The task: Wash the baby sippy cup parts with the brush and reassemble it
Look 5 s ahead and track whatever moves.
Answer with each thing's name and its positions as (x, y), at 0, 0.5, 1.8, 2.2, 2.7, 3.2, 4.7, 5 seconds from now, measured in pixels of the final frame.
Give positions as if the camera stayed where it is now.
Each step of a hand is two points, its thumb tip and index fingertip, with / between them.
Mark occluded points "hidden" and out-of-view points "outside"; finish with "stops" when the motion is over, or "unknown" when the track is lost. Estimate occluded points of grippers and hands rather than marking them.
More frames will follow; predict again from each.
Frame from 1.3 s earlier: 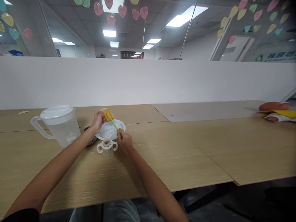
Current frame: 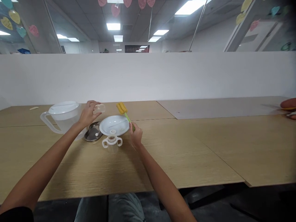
yellow sponge brush with green handle: (125, 114) (123, 114) hidden (122, 114) (121, 115) (123, 114) (119, 119) (121, 118)
clear dome cap: (100, 109) (97, 124) (107, 111) (95, 127) stops
white screw collar ring: (113, 131) (113, 131) (113, 131) (113, 131) (113, 131) (113, 131) (92, 132) (92, 134)
left hand: (101, 113)/(101, 105) (94, 126)/(100, 118) (109, 110)/(107, 109) (93, 131)/(93, 129) (112, 128)/(113, 127) (117, 132)/(117, 130) (94, 134)/(95, 126) (108, 138)/(108, 129)

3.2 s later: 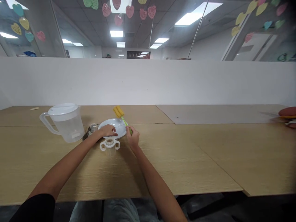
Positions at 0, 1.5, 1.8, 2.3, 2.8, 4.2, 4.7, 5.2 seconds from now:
yellow sponge brush with green handle: (122, 117) (117, 121) (119, 121) (117, 119) (110, 128) (136, 128) (131, 124) hidden
sippy cup body with white handles: (110, 146) (110, 146) (110, 146) (102, 137) (94, 120) (103, 117) (107, 141) (112, 148)
white screw collar ring: (111, 133) (91, 134) stops
left hand: (116, 135)/(116, 133) (93, 136)/(94, 128) (106, 140)/(107, 131) (108, 139)/(104, 130) (98, 122)/(100, 117) (108, 119)/(104, 111) (110, 142)/(106, 132) (113, 151)/(110, 137)
right hand: (128, 127)/(125, 129) (124, 129)/(123, 131) (125, 128)/(124, 131) (126, 129)/(124, 131) (119, 133)/(120, 136) (139, 133)/(138, 135) (135, 125)/(133, 124) (128, 120)/(127, 121)

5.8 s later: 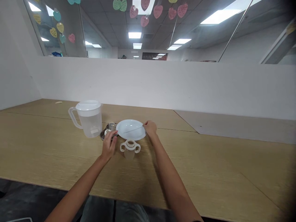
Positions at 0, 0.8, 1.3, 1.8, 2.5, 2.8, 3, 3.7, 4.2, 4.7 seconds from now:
thin wire straw brush: (134, 129) (129, 126) (128, 127) (127, 129) (129, 122) (125, 117) (121, 116) (115, 115) (123, 110) (142, 112)
clear silicone spout with weighted straw: (112, 134) (112, 134) (112, 134) (112, 134) (113, 122) (115, 133) (111, 128) (112, 127) (118, 122) (134, 125)
left hand: (116, 137)/(118, 132) (113, 135)/(111, 138) (117, 137)/(114, 140) (113, 135)/(112, 136) (109, 132)/(111, 130) (113, 134)/(114, 133) (114, 134)/(116, 133) (115, 134)/(116, 135) (117, 135)/(119, 132) (123, 139)/(126, 135)
right hand: (145, 125)/(145, 125) (131, 116)/(129, 120) (130, 117)/(128, 121) (129, 119)/(127, 124) (131, 116)/(127, 117) (120, 117)/(124, 123) (114, 122)/(121, 125) (109, 130)/(113, 129) (113, 123)/(120, 125) (134, 113)/(140, 119)

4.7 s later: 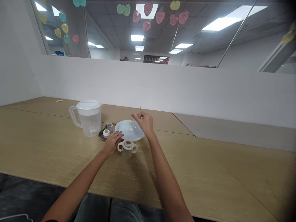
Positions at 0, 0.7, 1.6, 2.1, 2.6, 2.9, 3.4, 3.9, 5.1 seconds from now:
thin wire straw brush: (140, 113) (127, 123) (127, 118) (120, 126) (119, 126) (118, 127) hidden hidden hidden
clear silicone spout with weighted straw: (133, 126) (120, 130) (119, 133) (119, 135) (118, 134) (118, 134) hidden hidden (118, 135)
right hand: (133, 114)/(139, 120) (120, 125)/(126, 129) (128, 113)/(124, 119) (115, 123)/(118, 131) (115, 124)/(118, 131) (114, 125)/(118, 131) (115, 132)/(111, 129) (115, 134)/(111, 131) (117, 130)/(118, 133)

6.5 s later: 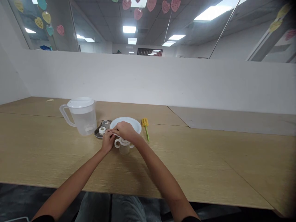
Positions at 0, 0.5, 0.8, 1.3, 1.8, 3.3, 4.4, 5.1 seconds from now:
clear silicone spout with weighted straw: (114, 133) (113, 132) (113, 131) (113, 131) hidden (115, 130) (119, 126) (124, 130)
right hand: (113, 131)/(115, 132) (113, 130)/(114, 131) (114, 129)/(114, 131) (114, 130)/(115, 132) (111, 128)/(112, 130) (144, 122)/(146, 122) (117, 129)/(115, 125) (134, 127)/(130, 128)

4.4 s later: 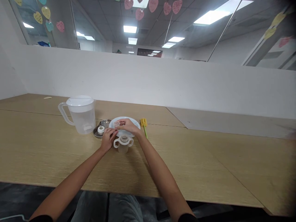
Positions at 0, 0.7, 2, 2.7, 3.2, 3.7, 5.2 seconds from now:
white screw collar ring: (101, 129) (101, 129) (101, 129) (101, 129) (101, 129) (101, 129) (104, 122)
clear silicone spout with weighted straw: (118, 125) (123, 130) (125, 128) (123, 120) (122, 126) (122, 136) (123, 140)
left hand: (117, 132)/(119, 131) (117, 131)/(119, 129) (114, 131)/(118, 130) (114, 131)/(119, 131) (115, 131)/(119, 132) (114, 131)/(119, 132) (101, 127)/(101, 123)
right hand: (116, 129)/(114, 124) (133, 127)/(129, 128) (126, 124)/(124, 123) (123, 121)/(122, 120) (123, 127)/(121, 127) (129, 133)/(125, 133) (120, 129)/(119, 122)

